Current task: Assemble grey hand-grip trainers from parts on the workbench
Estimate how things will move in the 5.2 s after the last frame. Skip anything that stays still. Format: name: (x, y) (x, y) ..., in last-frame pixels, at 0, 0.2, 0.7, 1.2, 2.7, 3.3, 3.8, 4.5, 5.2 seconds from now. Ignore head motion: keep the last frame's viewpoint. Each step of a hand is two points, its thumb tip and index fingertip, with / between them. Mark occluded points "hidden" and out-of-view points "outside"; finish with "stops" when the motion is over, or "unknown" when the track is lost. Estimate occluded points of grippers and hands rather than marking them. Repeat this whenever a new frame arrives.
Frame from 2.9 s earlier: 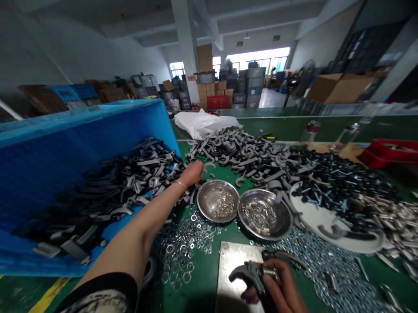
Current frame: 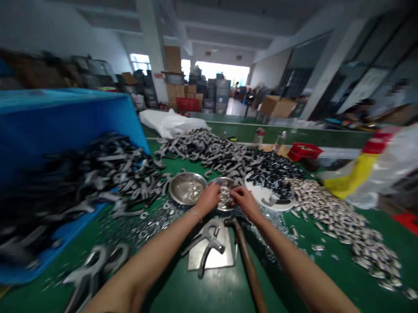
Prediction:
grey and black hand-grip trainer: (209, 242) (209, 242) (209, 242) (208, 237) (212, 243) (215, 250) (214, 247) (210, 250) (210, 248)
claw hammer with wooden handle: (247, 259) (247, 259) (247, 259) (247, 259) (227, 243) (266, 228) (264, 224) stops
red-handled awl: hidden hidden hidden hidden (234, 239) (234, 239) (232, 224) (218, 232) (233, 228)
left hand: (217, 197)/(219, 198) (207, 212)/(206, 210) (179, 237)/(184, 232) (202, 260)/(211, 237) (209, 252)/(200, 222) (204, 250)/(200, 237) (206, 255)/(203, 243) (207, 253)/(202, 243) (202, 237)/(198, 226)
right hand: (227, 193)/(226, 198) (223, 223)/(224, 227) (216, 225)/(218, 230) (209, 249)/(204, 253) (233, 254)/(221, 236) (243, 232)/(248, 239) (229, 222)/(232, 224) (211, 233)/(216, 234) (233, 223)/(237, 223)

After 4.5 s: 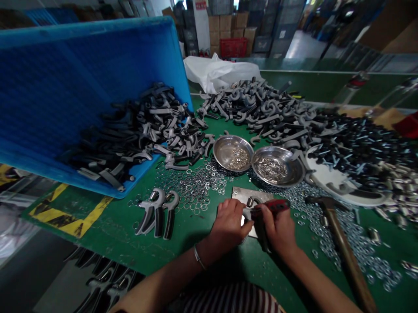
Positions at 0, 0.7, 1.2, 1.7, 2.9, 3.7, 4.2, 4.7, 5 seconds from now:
claw hammer with wooden handle: (343, 246) (343, 246) (343, 246) (343, 246) (343, 246) (343, 246) (343, 246) (342, 230) (352, 231)
red-handled awl: (272, 207) (288, 206) hidden hidden (287, 213) stops
left hand: (252, 221)/(247, 210) (250, 205)/(246, 193) (239, 159)/(237, 159) (239, 166)/(238, 167) (249, 214)/(248, 214) unknown
right hand: (263, 206)/(265, 207) (289, 202)/(292, 202) (235, 162)/(237, 157) unknown

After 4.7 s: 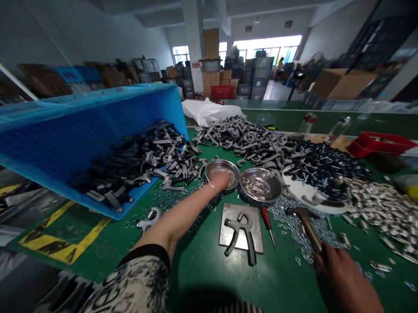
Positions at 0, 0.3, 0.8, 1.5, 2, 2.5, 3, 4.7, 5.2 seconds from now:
grey and black hand-grip trainer: (242, 233) (242, 233) (242, 233) (242, 232) (242, 235) (242, 234) (243, 236) (148, 228) (148, 228)
claw hammer with wooden handle: (311, 233) (311, 230) (265, 234) (279, 234) (276, 235) (278, 237) (281, 234) (283, 252) (282, 246)
right hand: (319, 256)/(320, 248) (314, 254)/(313, 242) (272, 245)/(274, 261) (284, 247)/(282, 262) (282, 249)/(284, 265) (285, 251)/(286, 266) (290, 248)/(292, 262) (280, 258)/(291, 275) (296, 223)/(304, 228)

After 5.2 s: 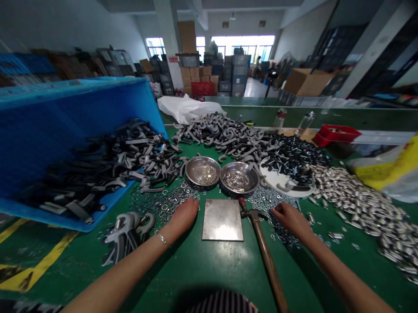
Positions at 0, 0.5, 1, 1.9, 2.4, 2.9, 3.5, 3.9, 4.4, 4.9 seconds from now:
grey and black grip handle: hidden hidden hidden hidden hidden hidden (211, 248) (173, 229) (188, 223) (208, 235)
short steel spring: hidden (249, 222) (232, 235) hidden hidden (231, 239) (212, 231) (170, 213) (183, 214) (202, 220)
left hand: (192, 208)/(196, 209) (221, 227)/(220, 224) (226, 235)/(228, 231) unknown
right hand: (271, 209)/(278, 212) (253, 219)/(252, 222) (234, 233)/(232, 228) unknown

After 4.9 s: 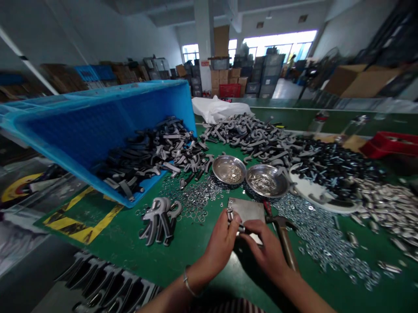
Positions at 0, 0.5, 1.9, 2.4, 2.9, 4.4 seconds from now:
grey and black grip handle: (236, 230) (240, 215) (243, 224) (239, 226) (235, 224) (236, 233)
short steel spring: (230, 215) (234, 206) (236, 210) (234, 216) (231, 215) (231, 223)
adjusting bolt with black knob: hidden (300, 190) (256, 231) (250, 229) (242, 227) (242, 237)
left hand: (236, 216)/(240, 219) (249, 207)/(248, 216) (246, 213)/(247, 219) (242, 218)/(242, 223) (235, 218)/(234, 223) (238, 225)/(240, 227)
right hand: (243, 233)/(242, 228) (301, 193)/(295, 191) (258, 239)/(258, 231) (251, 234)/(252, 237) (243, 230)/(237, 238) (243, 237)/(243, 254)

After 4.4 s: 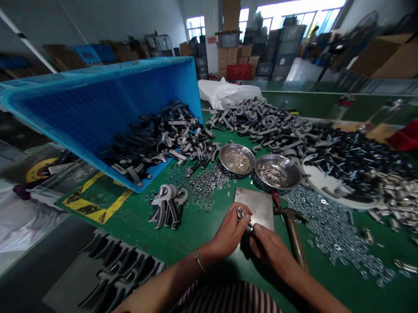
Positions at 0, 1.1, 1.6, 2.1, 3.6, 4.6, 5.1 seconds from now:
claw hammer with wooden handle: (296, 241) (296, 241) (297, 237) (298, 234) (286, 207) (298, 214) (298, 214)
grey and black grip handle: (244, 223) (252, 220) (248, 205) (248, 205) (253, 209) (246, 207) (250, 204)
short steel spring: (240, 213) (257, 206) (255, 202) (255, 202) (260, 203) (262, 204) (266, 202)
adjusting bolt with black knob: (251, 228) hidden hidden hidden (267, 221) (254, 214) (257, 211)
left hand: (248, 216)/(250, 218) (263, 212)/(261, 214) unknown
right hand: (253, 228)/(252, 244) (262, 229)/(259, 238) unknown

